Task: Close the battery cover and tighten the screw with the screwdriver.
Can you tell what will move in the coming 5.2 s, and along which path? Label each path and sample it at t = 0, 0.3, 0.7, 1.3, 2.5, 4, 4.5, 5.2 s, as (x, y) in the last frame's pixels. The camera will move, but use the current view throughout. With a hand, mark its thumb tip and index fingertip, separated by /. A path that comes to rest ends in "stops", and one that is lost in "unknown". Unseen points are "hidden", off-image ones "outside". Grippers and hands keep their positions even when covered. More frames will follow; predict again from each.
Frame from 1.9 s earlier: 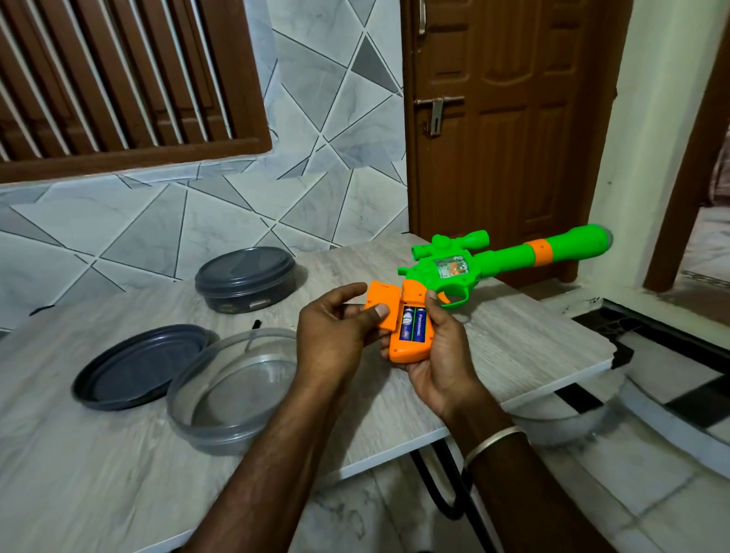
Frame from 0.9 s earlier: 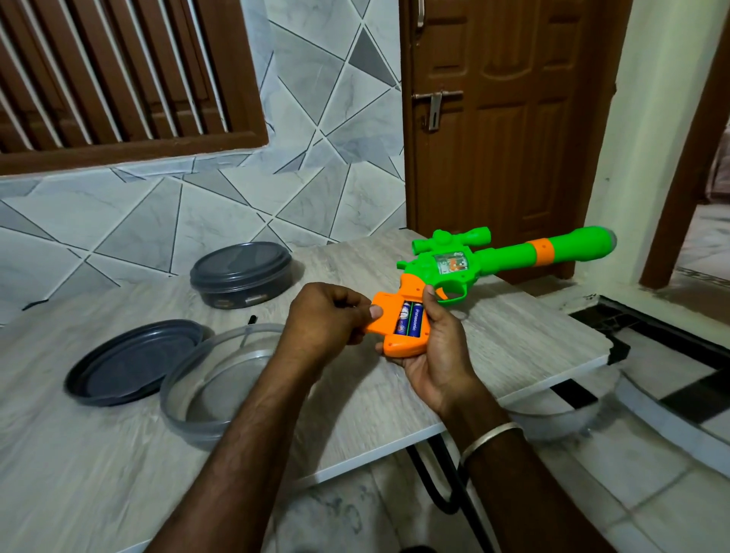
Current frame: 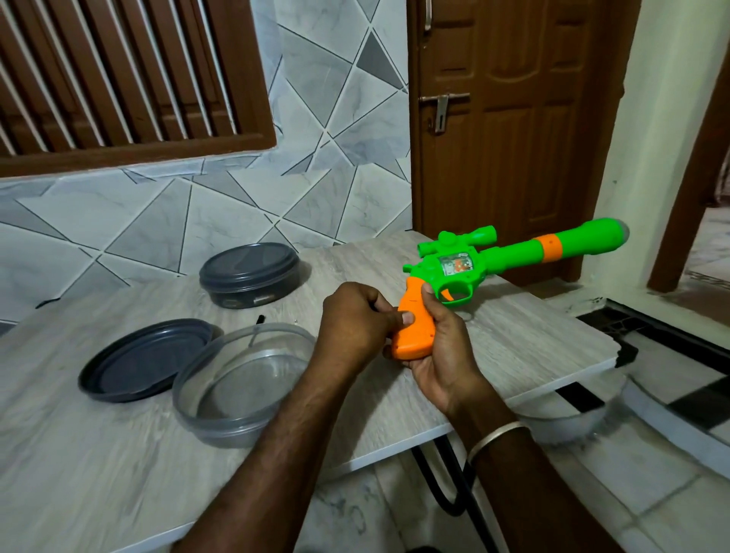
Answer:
small black screwdriver: (259, 323) (259, 323) (259, 323) (259, 323) (259, 323) (259, 323) (259, 323) (278, 290)
left hand: (411, 316)/(396, 325) (359, 288)/(356, 288) (296, 319)/(292, 310) (296, 316)/(295, 311) (389, 316)/(388, 319) (383, 319)/(384, 317) (284, 310)/(274, 302) (260, 310)/(252, 301)
right hand: (420, 287)/(399, 285) (407, 295)/(396, 305) (405, 296)/(396, 303) (404, 297)/(396, 305) (407, 295)/(395, 301) (408, 294)/(392, 303) (394, 310)/(392, 310) (389, 316)/(390, 314)

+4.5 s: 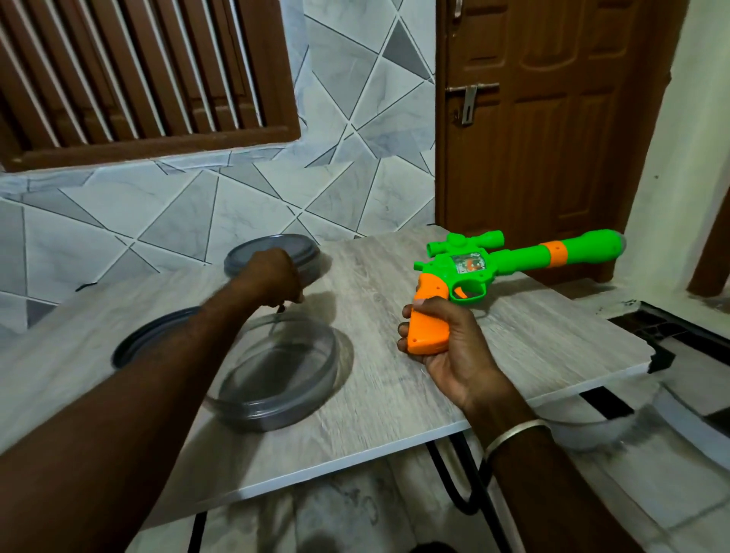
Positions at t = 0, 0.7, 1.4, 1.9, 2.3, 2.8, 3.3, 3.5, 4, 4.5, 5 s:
small black screwdriver: (279, 311) (297, 279) (319, 241) (402, 275) (406, 276) (407, 278) (400, 277) (397, 277) (409, 278) stops
left hand: (303, 301)/(293, 292) (280, 300)/(273, 291) (320, 245)/(325, 230) (400, 275)/(393, 265) (404, 273)/(396, 261) (409, 275)/(398, 265) (401, 274)/(388, 265) (399, 275)/(387, 266) (404, 276)/(413, 255) (403, 278)/(409, 258) (408, 267)/(412, 251)

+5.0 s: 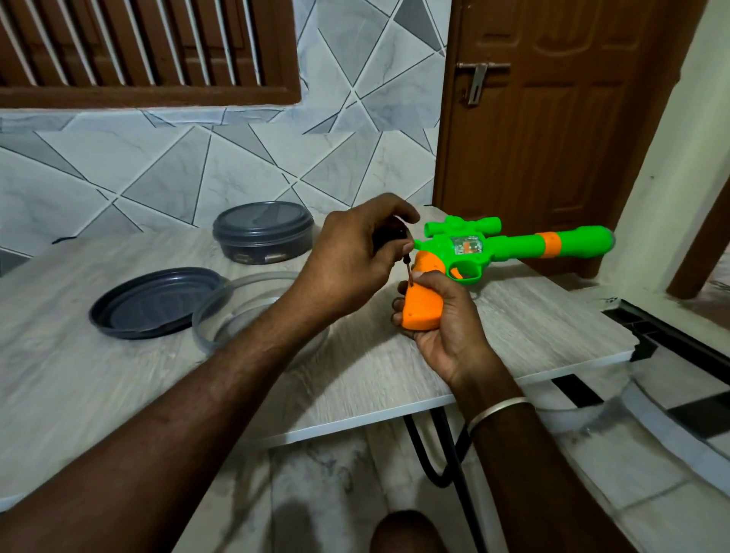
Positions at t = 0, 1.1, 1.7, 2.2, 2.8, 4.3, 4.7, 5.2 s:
left hand: (407, 238)/(412, 221) (422, 238)/(420, 221) (419, 238)/(426, 223) (411, 241)/(416, 221) (435, 245)/(430, 227) (418, 239)/(416, 233) (424, 245)/(420, 231) (406, 247)/(402, 240)

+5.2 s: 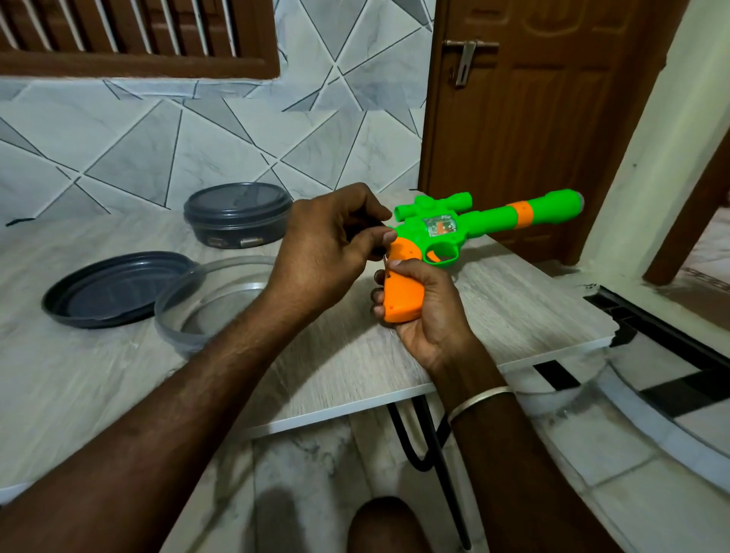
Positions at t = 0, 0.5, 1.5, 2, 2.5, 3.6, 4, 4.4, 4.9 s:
green and orange toy gun: (451, 226) (451, 224) (447, 218) (442, 207) (413, 202) (418, 199) (417, 200) (418, 202) (397, 206)
orange battery cover: (403, 292) (402, 293) (401, 291) (400, 296) (397, 296) (405, 275) stops
small black screwdriver: (383, 245) (386, 232) (380, 228) hidden hidden hidden (328, 274) (319, 270) (316, 265)
left hand: (386, 230)/(382, 222) (394, 235)/(387, 218) (373, 207)/(386, 199) (379, 168)/(367, 193) (381, 184)/(362, 215) unknown
right hand: (386, 264)/(382, 261) (387, 264)/(381, 257) (383, 263)/(375, 262) (379, 267)/(370, 259) (378, 267)/(356, 267) (398, 251)/(413, 233) (397, 252)/(406, 233) (398, 251)/(406, 234) (402, 252)/(399, 240)

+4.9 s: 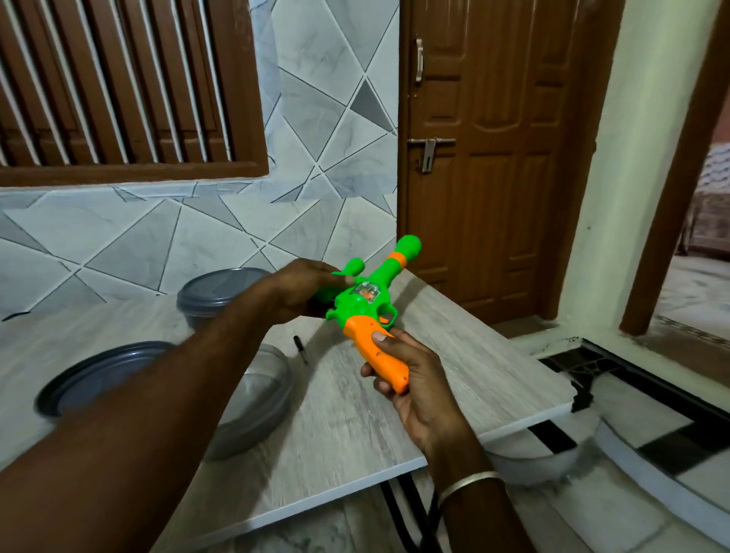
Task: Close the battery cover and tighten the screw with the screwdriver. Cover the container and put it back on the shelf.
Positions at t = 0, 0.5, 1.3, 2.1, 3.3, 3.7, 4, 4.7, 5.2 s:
green and orange toy gun: (370, 293) (415, 305) (418, 324) stops
orange battery cover: (383, 359) (473, 325) (465, 343) (479, 346) stops
clear round container: (251, 405) (251, 405) (251, 405) (251, 405) (184, 411) (197, 407) (206, 403) (199, 425) (209, 425)
dark grey round lid: (100, 376) (100, 376) (100, 376) (100, 376) (102, 391) (116, 390) (127, 348) (218, 364) (232, 371)
left hand: (353, 281)/(350, 285) (401, 307)/(386, 314) (407, 320)/(385, 331) (279, 254)/(275, 257) (151, 375)/(155, 374) (157, 395)/(163, 390) (158, 343)/(142, 351) (165, 349)/(179, 357) (188, 359)/(212, 359)
right hand: (374, 337)/(372, 324) (475, 314)/(483, 316) (478, 331)/(500, 340) (325, 286)/(322, 288) (268, 347)/(264, 335) (280, 352)/(270, 337) (285, 350)/(275, 336) (275, 331)/(267, 339) (271, 355)/(288, 330)

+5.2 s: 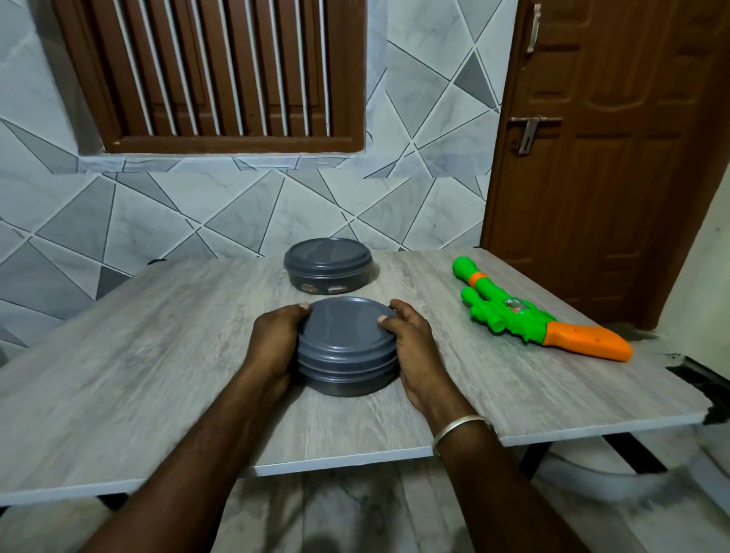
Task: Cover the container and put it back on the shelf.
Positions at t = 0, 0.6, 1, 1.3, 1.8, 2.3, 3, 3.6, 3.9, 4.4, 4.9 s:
clear round container: (348, 365) (374, 330) (377, 333) (376, 332) (376, 330) (340, 320) (331, 328) (327, 325) (334, 327) (345, 322) (384, 273)
dark grey round lid: (347, 326) (376, 292) (379, 296) (380, 296) (377, 298) (337, 293) (330, 303) (329, 300) (336, 302) (348, 299) (400, 252)
left hand: (310, 310)/(327, 314) (353, 280)/(354, 283) (350, 289)/(356, 295) (349, 288)/(355, 293) (344, 289)/(350, 288) (303, 277)/(310, 285) (297, 282)/(302, 295) (295, 284)/(302, 294) (300, 286)/(312, 291) (313, 279)/(322, 286) (293, 239)/(305, 258)
right hand: (379, 318)/(390, 298) (406, 290)/(429, 273) (398, 293)/(424, 276) (398, 292)/(425, 274) (396, 294)/(427, 274) (410, 292)/(416, 279) (394, 306)/(410, 309) (397, 312)/(391, 299) (399, 319)/(396, 286) (385, 286)/(372, 302) (425, 250)/(412, 256)

